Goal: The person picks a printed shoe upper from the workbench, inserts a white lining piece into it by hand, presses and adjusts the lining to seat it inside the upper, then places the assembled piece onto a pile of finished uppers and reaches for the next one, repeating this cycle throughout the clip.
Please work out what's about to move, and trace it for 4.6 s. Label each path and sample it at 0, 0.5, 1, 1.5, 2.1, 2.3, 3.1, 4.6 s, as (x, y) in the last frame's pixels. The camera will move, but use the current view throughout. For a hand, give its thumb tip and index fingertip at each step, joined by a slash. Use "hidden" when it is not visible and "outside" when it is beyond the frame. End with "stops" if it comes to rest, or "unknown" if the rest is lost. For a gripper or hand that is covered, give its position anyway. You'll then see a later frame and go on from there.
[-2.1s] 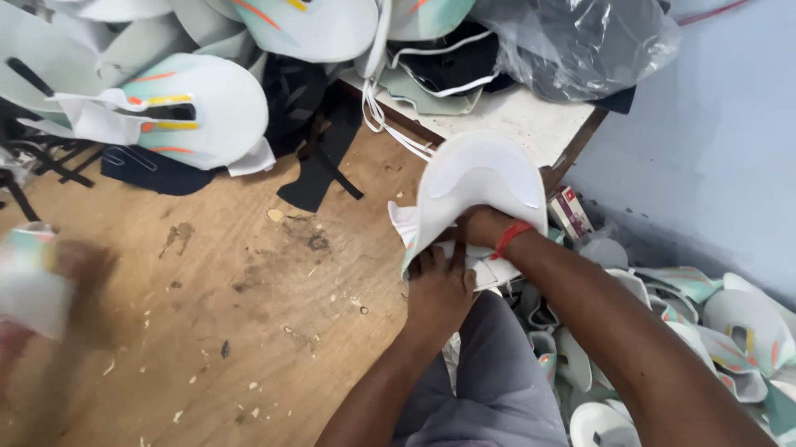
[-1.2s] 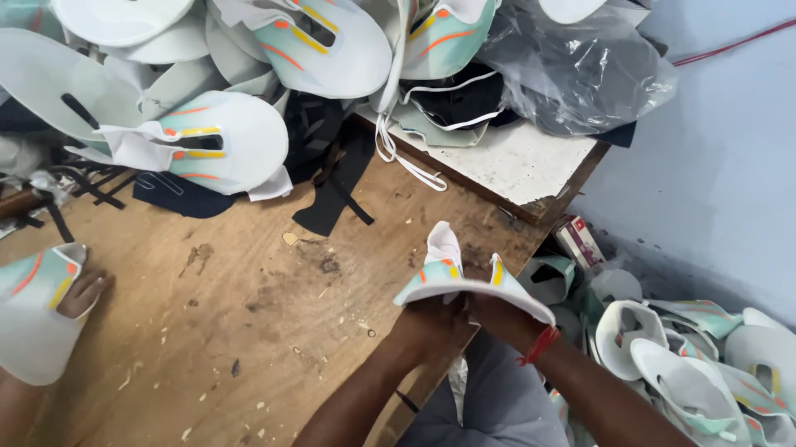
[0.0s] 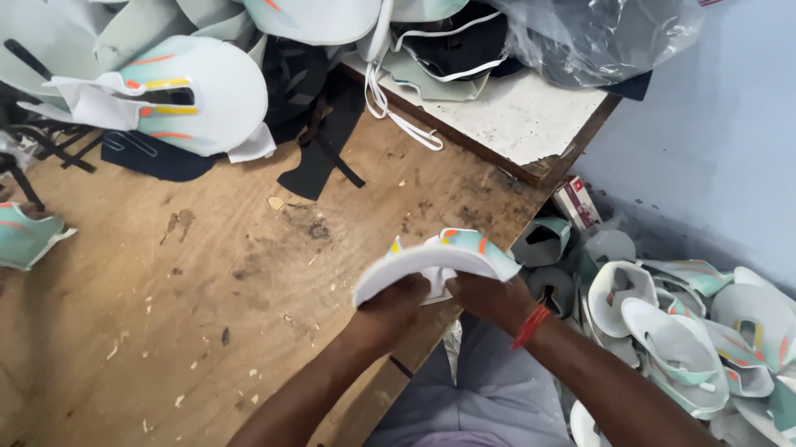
white and mint printed shoe upper: (435, 261) (441, 238) (462, 279) (452, 260) (384, 262) (377, 263) (394, 254) (457, 263)
left hand: (429, 286)/(430, 284) (431, 250)/(427, 231) (463, 263)/(467, 249) (469, 272)/(478, 253) (426, 256)/(435, 252) (404, 258)/(410, 246) (429, 252)/(436, 233) (431, 286)/(413, 241)
right hand: (455, 278)/(443, 248) (459, 273)/(446, 244) (473, 272)/(456, 241) (457, 256)/(450, 233) (427, 286)/(423, 255) (431, 265)/(419, 246) (460, 272)/(439, 244) (437, 332)/(437, 336)

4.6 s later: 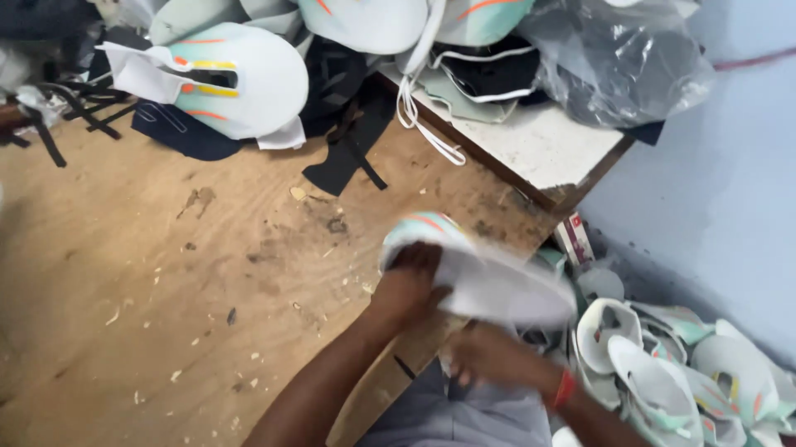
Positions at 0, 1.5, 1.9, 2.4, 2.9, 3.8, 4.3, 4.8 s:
white and mint printed shoe upper: (473, 273) (491, 273) (490, 273) (487, 282) (548, 309) (694, 373) stops
white and mint printed shoe upper: (226, 81) (226, 81) (226, 81) (226, 81) (228, 59) (472, 304) (470, 335) (474, 308)
left hand: (447, 291)/(434, 246) (458, 318)/(449, 265) (458, 354)/(462, 308) (447, 295)/(451, 246) (362, 107)/(332, 85) (410, 364)/(411, 353) (458, 253)/(433, 209) (396, 228)/(381, 182)
right hand: (451, 335)/(449, 340) (471, 323)/(461, 298) (455, 273)/(445, 252) (414, 360)/(413, 347) (410, 295)/(411, 273) (514, 283)/(513, 245) (542, 327)/(509, 292) (525, 291)/(511, 258)

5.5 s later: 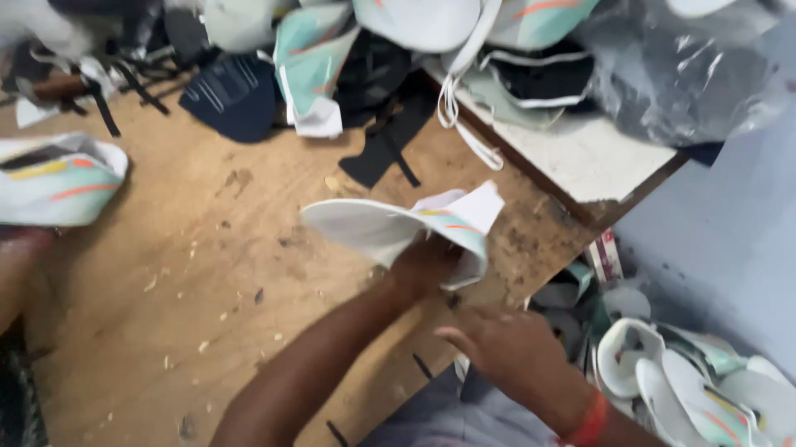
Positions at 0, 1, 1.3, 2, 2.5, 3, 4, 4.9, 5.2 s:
white and mint printed shoe upper: (410, 232) (447, 259) (510, 224) (513, 254) (528, 208) (525, 251) (533, 231) (491, 263) (499, 230)
left hand: (452, 260)/(461, 239) (462, 281)/(463, 253) (462, 271)/(464, 251) (510, 303)/(495, 256) (498, 283)/(486, 255) (494, 293)/(488, 272) (499, 247)/(509, 240) (473, 272)/(474, 260) (466, 285)/(473, 265)
right hand: (455, 327)/(477, 321) (452, 308)/(446, 281) (506, 256)/(502, 248) (492, 257)/(493, 245) (469, 233)/(468, 215) (486, 271)/(482, 252) (498, 292)/(499, 270) (500, 295)/(492, 257) (504, 290)/(491, 269)

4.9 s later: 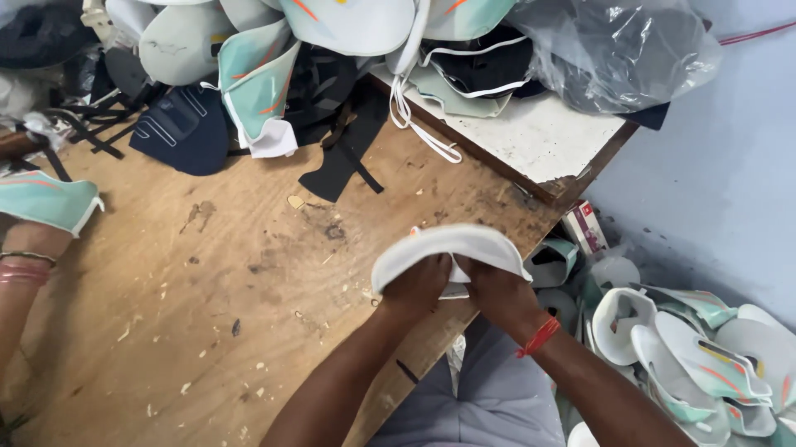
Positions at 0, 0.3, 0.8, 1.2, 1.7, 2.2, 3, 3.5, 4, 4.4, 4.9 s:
white and mint printed shoe upper: (450, 255) (456, 222) (480, 256) (474, 266) (388, 261) (413, 258) (433, 269) (436, 283) (518, 258) (506, 264) (506, 260)
left hand: (441, 264)/(440, 252) (439, 276)/(443, 256) (510, 255)/(509, 247) (477, 279)/(480, 265) (415, 260)/(420, 229) (442, 259)/(445, 226) (463, 304)/(456, 268) (488, 315)/(500, 281) (478, 298)/(472, 248) (454, 292)/(451, 250) (449, 270)/(458, 251)
right hand: (470, 282)/(456, 246) (472, 277)/(457, 259) (479, 279)/(465, 245) (430, 286)/(425, 239) (442, 273)/(435, 243) (457, 271)/(444, 247) (466, 287)/(460, 259) (492, 257)/(482, 230) (486, 306)/(474, 287) (482, 262)/(473, 244) (461, 253)/(464, 232)

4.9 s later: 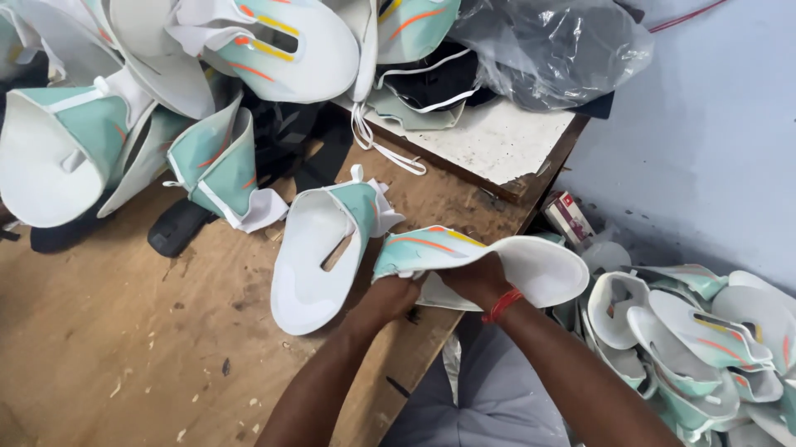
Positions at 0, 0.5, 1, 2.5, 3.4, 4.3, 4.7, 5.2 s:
white and mint printed shoe upper: (326, 252) (326, 252) (326, 252) (334, 239) (564, 308) (437, 267) (405, 268) (420, 242)
left hand: (424, 280)/(431, 260) (423, 278)/(431, 263) (452, 321)/(432, 266) (336, 284)/(320, 249) (503, 224)/(494, 210) (463, 367)/(475, 352) (417, 278)/(422, 253) (417, 261)/(418, 237)
right hand: (433, 262)/(435, 241) (447, 263)/(442, 245) (454, 315)/(437, 293) (425, 392)/(411, 377) (612, 299)/(600, 256) (508, 277)/(495, 260) (415, 324)/(397, 311) (442, 254)/(430, 236)

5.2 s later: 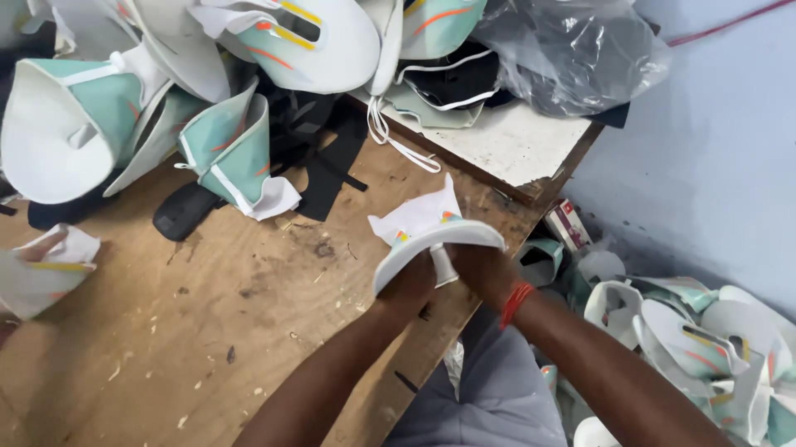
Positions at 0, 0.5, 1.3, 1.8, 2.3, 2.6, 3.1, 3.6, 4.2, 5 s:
white and mint printed shoe upper: (433, 242) (467, 227) (467, 209) (463, 227) (459, 277) (463, 252) (419, 226) (446, 243) (454, 228) (470, 256)
left hand: (429, 261)/(431, 237) (430, 278)/(437, 249) (466, 278)/(455, 246) (468, 284)/(457, 263) (464, 285)/(462, 262) (463, 284)/(454, 256) (426, 266)/(439, 238) (442, 272)/(445, 262) (452, 240)/(449, 231) (482, 273)/(486, 249)
right hand: (456, 254)/(445, 237) (481, 250)/(478, 238) (438, 235)/(435, 224) (459, 260)/(459, 246) (451, 278)/(442, 250) (458, 264)/(448, 246) (468, 284)/(450, 248) (470, 282)/(458, 259) (467, 274)/(461, 255) (457, 283)/(455, 258)

